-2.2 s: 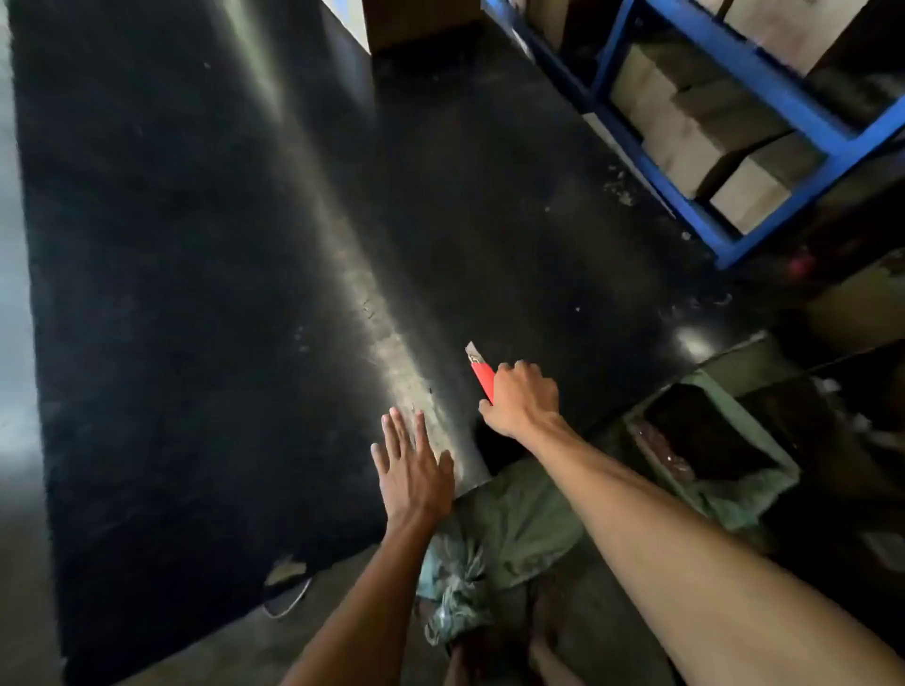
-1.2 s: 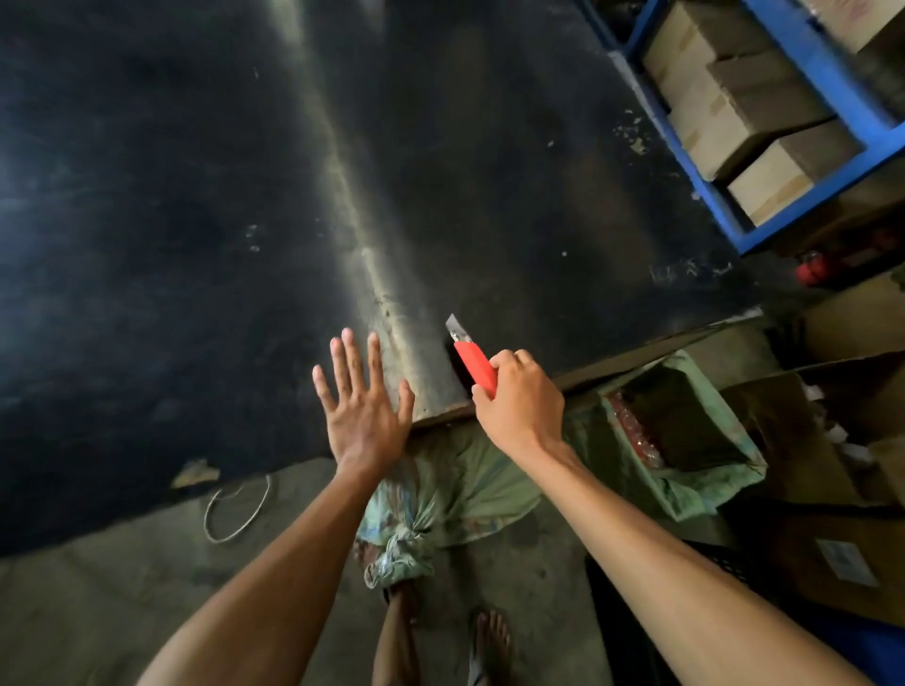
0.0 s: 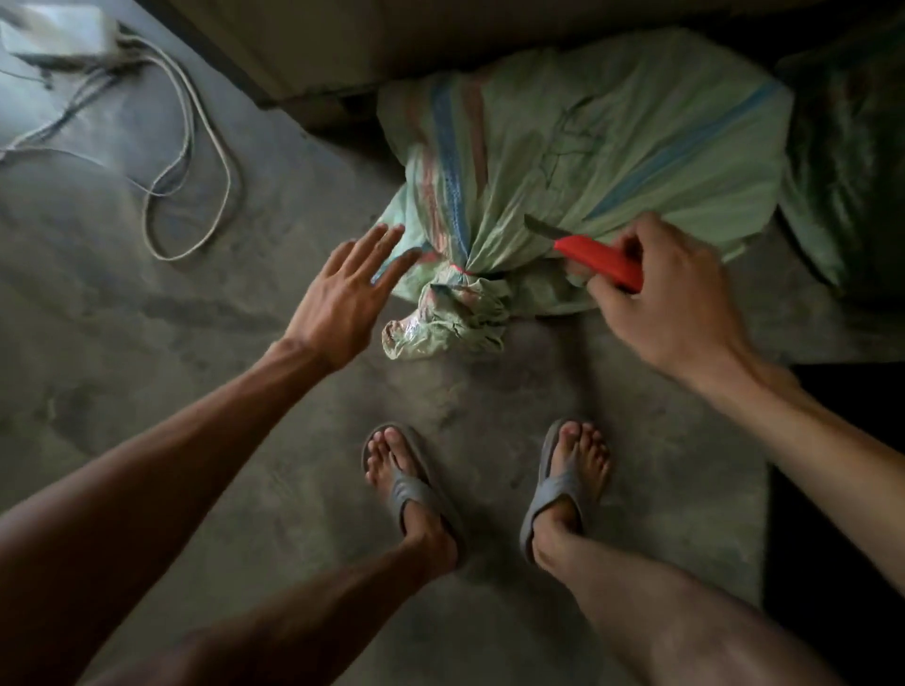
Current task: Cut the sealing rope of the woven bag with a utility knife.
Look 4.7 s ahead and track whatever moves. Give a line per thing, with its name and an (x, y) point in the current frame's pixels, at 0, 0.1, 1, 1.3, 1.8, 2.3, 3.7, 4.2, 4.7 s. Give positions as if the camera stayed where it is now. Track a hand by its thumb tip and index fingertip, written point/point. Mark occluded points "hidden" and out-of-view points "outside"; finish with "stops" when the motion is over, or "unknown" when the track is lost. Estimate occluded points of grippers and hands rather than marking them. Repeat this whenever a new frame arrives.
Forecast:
red utility knife: (597, 257) (590, 237) (726, 99) outside (651, 189) (568, 226) (574, 259) (563, 256) (556, 253)
green striped woven bag: (573, 177) (573, 177) (582, 254) (571, 286) (539, 255) (491, 263) (496, 281) (487, 284) (484, 280)
red plastic sealing rope: (460, 276) (460, 276) (519, 263) (551, 256) (443, 107) (444, 136) (449, 209) (445, 225) (446, 225)
left hand: (360, 302)/(408, 240) (380, 281)/(428, 225) (471, 295)/(521, 268) (577, 236)/(521, 232) (449, 101)/(509, 120) (442, 101)/(506, 124) (456, 131)/(493, 90) (449, 137)/(502, 118) (451, 138)/(501, 115)
right hand: (593, 272)/(616, 254) (583, 254)/(607, 231) (723, 127)/(750, 78) outside (624, 213)/(650, 201) (544, 251)/(574, 222) (549, 287)/(580, 257) (542, 286)/(578, 247) (538, 278)/(571, 252)

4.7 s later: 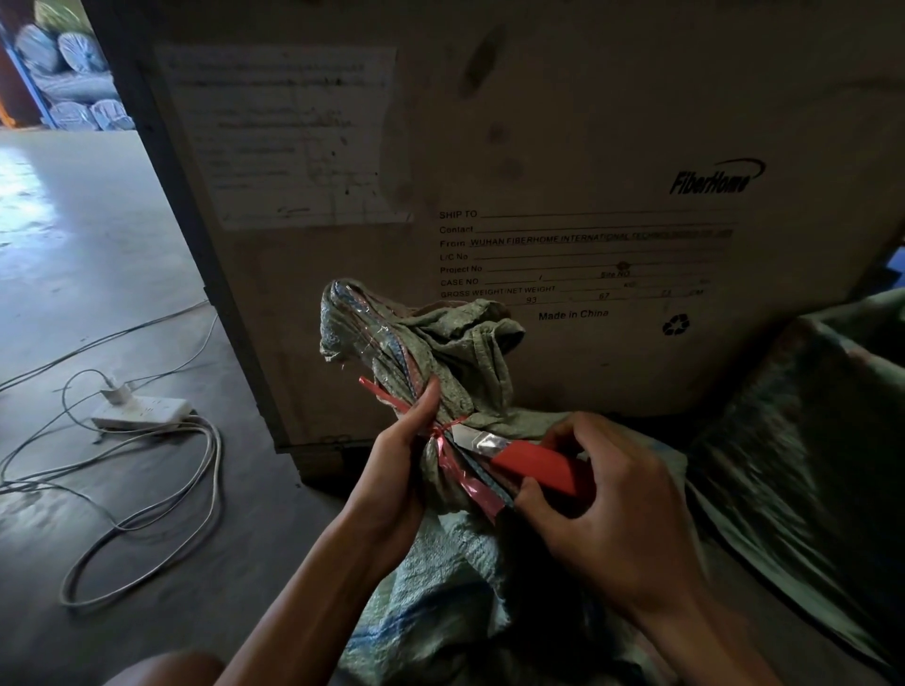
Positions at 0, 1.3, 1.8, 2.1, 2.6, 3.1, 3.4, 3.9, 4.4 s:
red utility knife: (529, 461) (594, 361) (550, 371) (525, 379) (501, 409) (496, 406) (492, 412) (510, 458) (572, 409)
green striped woven bag: (467, 552) (541, 554) (511, 537) (490, 537) (471, 538) (477, 536) (470, 535) (480, 533) (534, 539)
red plastic sealing rope: (438, 433) (484, 509) (421, 567) (408, 571) (413, 533) stops
left hand: (446, 386)/(477, 394) (488, 423)/(531, 426) (452, 403)/(446, 419) (409, 392)/(443, 402) (415, 387)/(409, 406) (427, 395)/(420, 403) (419, 391)/(409, 405) (398, 379)/(396, 399) (467, 403)/(494, 410)
right hand: (518, 485)/(541, 463) (577, 368)/(604, 357) (564, 391)/(550, 396) (539, 403)/(519, 412) (515, 418)/(510, 472) (512, 413)/(502, 461) (505, 417)/(498, 473) (520, 444)/(542, 516) (525, 438)/(539, 404)

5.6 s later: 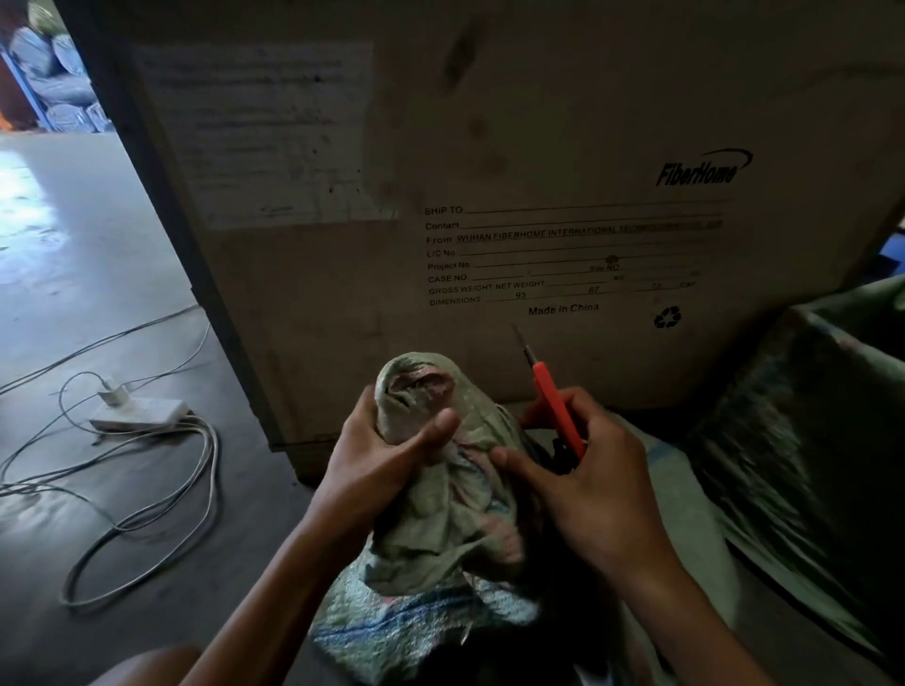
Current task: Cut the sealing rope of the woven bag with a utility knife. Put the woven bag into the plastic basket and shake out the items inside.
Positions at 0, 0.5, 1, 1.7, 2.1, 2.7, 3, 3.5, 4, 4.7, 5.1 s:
red utility knife: (553, 399) (530, 403) (494, 431) (498, 477) (568, 394) (573, 416) (518, 445) (557, 512) outside outside outside
green striped woven bag: (474, 545) (458, 533) (467, 536) (446, 533) (459, 533) (503, 559) (469, 544) (484, 555) (503, 565) (507, 566) (502, 535)
left hand: (453, 417)/(426, 389) (390, 369)/(439, 391) (388, 370)/(432, 401) (335, 356)/(382, 396) (378, 364)/(424, 424) (456, 493)/(436, 424) (355, 375)/(371, 428) (431, 414)/(390, 368) (447, 433)/(403, 377) (442, 404)/(432, 381) (447, 409)/(456, 367)
right hand: (489, 453)/(525, 425) (508, 416)/(509, 443) (482, 447)/(491, 470) (490, 474)/(508, 502) (515, 439)/(530, 411) (541, 451)/(536, 416) (481, 489)/(492, 444) (519, 535)/(533, 521) outside outside (543, 427)/(514, 458)

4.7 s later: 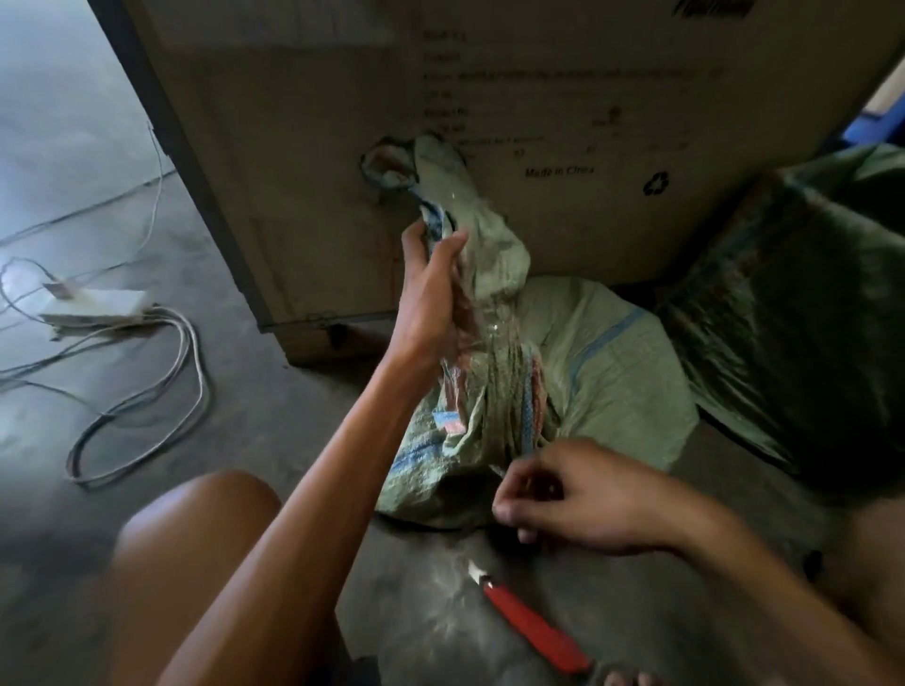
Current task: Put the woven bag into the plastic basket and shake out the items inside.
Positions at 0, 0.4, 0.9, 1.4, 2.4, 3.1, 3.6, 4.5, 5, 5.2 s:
green striped woven bag: (523, 375) (520, 348) (536, 335) (535, 321) (529, 330) (517, 353) (549, 307) hidden hidden hidden
left hand: (463, 224)/(444, 213) (473, 225)/(478, 185) (471, 221)/(490, 208) (408, 229)/(409, 219) (391, 226)/(386, 217) (477, 296)/(411, 248) (547, 253)/(520, 217) unknown
right hand: (491, 505)/(502, 516) (568, 238)/(543, 265) (580, 237)/(610, 163) (673, 237)/(658, 191) (683, 228)/(681, 209) (564, 284)/(611, 255) (637, 261)/(673, 260) unknown

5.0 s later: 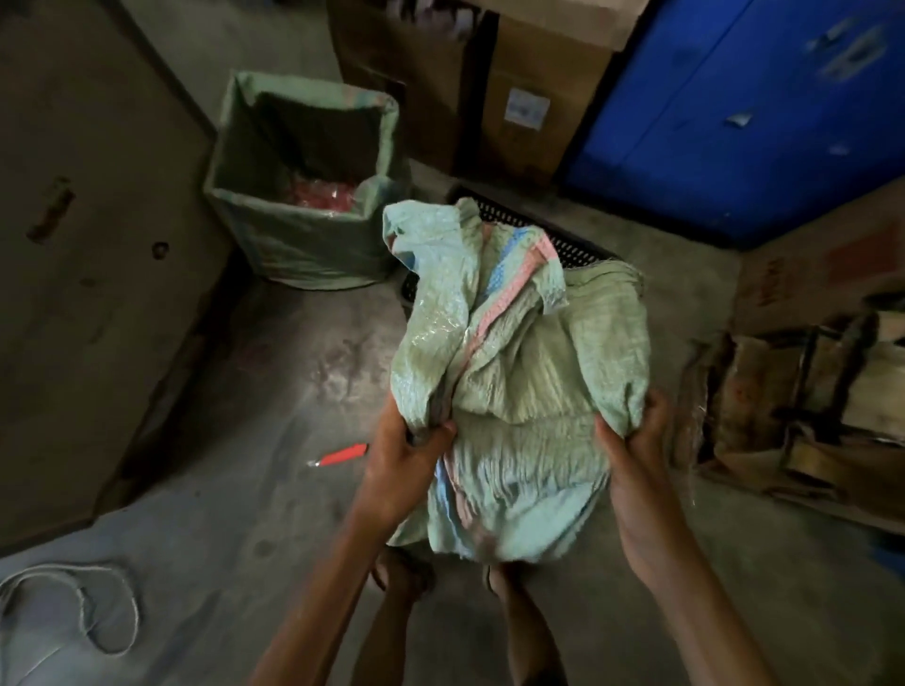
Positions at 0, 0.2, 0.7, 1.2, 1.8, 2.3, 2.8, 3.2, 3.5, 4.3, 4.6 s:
green striped woven bag: (509, 389) (535, 371) (520, 379) (501, 409) (508, 409) (494, 432) (499, 431) (508, 420) (521, 436) (586, 339) (578, 287)
left hand: (447, 424)/(431, 368) (504, 363)/(483, 313) (517, 338)/(489, 295) (500, 354)/(492, 341) (430, 471)/(406, 444) (397, 511)/(375, 489) (414, 504)/(387, 522) (420, 455)/(395, 479) (420, 426)/(384, 442) (337, 209)/(330, 236) (317, 119)/(305, 128)
right hand: (592, 412)/(621, 372) (611, 345)/(631, 319) (565, 341)/(585, 319) (536, 365)/(534, 367) (597, 478)/(600, 470) unknown

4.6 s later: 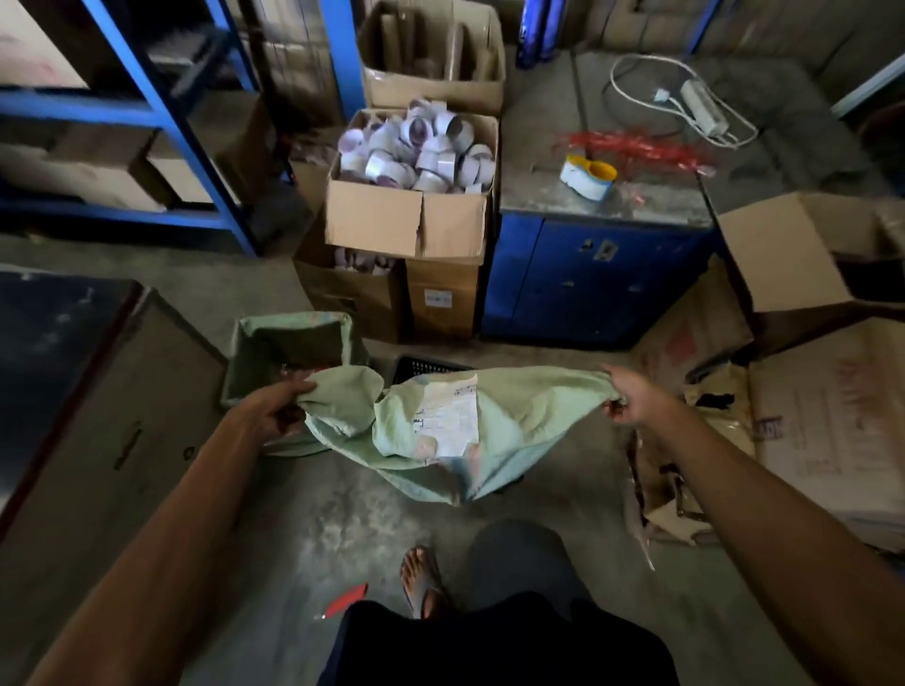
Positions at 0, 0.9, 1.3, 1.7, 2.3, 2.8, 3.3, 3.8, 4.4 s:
green striped woven bag: (455, 427) (459, 388) (483, 372) (480, 363) (482, 355) (475, 322) (476, 302) (476, 330) (485, 352)
left hand: (316, 391)/(313, 398) (364, 291)/(355, 309) (380, 254)/(372, 268) (369, 243)/(373, 255) (374, 223)/(384, 228) (351, 186)/(348, 193) (347, 153)/(368, 140) (398, 199)/(398, 195) (510, 253)/(518, 207)
right hand: (599, 368)/(594, 382) (594, 302)/(593, 323) (599, 270)/(603, 298) (601, 253)/(608, 285) (610, 205)/(633, 250) (643, 164)/(648, 211) (674, 131)/(679, 185) (599, 217)/(607, 217) (550, 137)/(523, 180)

